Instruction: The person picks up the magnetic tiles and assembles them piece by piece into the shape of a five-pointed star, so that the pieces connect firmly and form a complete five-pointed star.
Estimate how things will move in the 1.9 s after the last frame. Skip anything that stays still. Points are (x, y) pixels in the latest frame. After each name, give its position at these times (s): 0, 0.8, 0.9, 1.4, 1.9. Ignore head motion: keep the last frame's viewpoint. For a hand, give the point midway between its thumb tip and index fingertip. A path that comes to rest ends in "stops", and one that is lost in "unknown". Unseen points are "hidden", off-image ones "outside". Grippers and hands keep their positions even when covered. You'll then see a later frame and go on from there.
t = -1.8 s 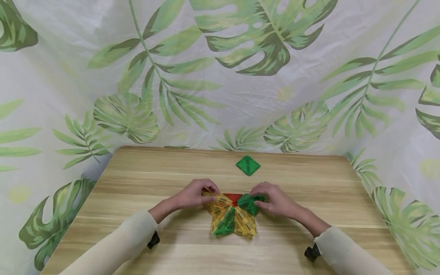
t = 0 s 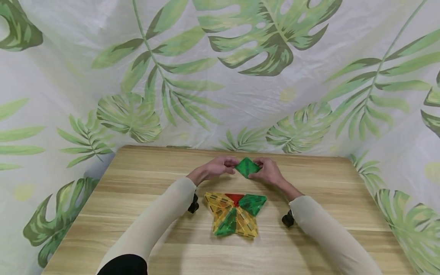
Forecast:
green diamond-shaped magnetic tile pair: (247, 168) (242, 173) (242, 174) (238, 178) (236, 184)
left hand: (229, 167) (226, 170) (226, 171) (222, 173) (221, 180)
right hand: (242, 168) (239, 171) (239, 170) (237, 174) (235, 181)

